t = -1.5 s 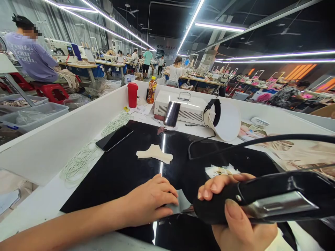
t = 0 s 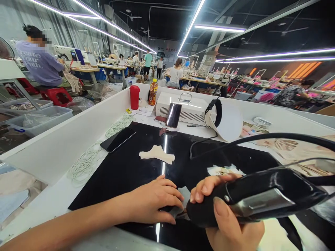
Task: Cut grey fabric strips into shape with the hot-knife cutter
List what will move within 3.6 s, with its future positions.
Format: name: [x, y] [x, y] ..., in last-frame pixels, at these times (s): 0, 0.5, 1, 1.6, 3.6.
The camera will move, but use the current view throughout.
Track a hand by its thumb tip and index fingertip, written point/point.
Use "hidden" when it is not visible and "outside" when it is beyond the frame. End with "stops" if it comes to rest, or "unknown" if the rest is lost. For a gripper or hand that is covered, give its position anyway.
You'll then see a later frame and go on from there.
black hot-knife cutter: [256, 197] [288, 196] [282, 187] [295, 188] [316, 182]
grey fabric piece: [182, 197] [185, 201] [185, 201] [185, 201] [168, 180]
left hand: [178, 225]/[185, 215] [183, 238]/[192, 214] [183, 237]/[192, 213] [182, 238]/[192, 214] [164, 183]/[164, 169]
right hand: [212, 192]/[222, 178] [246, 183]/[257, 174] [239, 177]/[252, 172] [249, 177]/[264, 173] [173, 176]/[170, 179]

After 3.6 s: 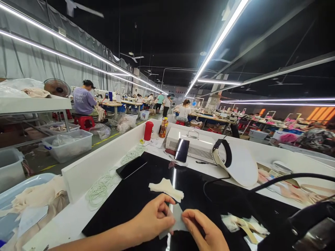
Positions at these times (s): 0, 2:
left hand: [173, 221]/[174, 205] outside
right hand: [183, 215]/[180, 219] outside

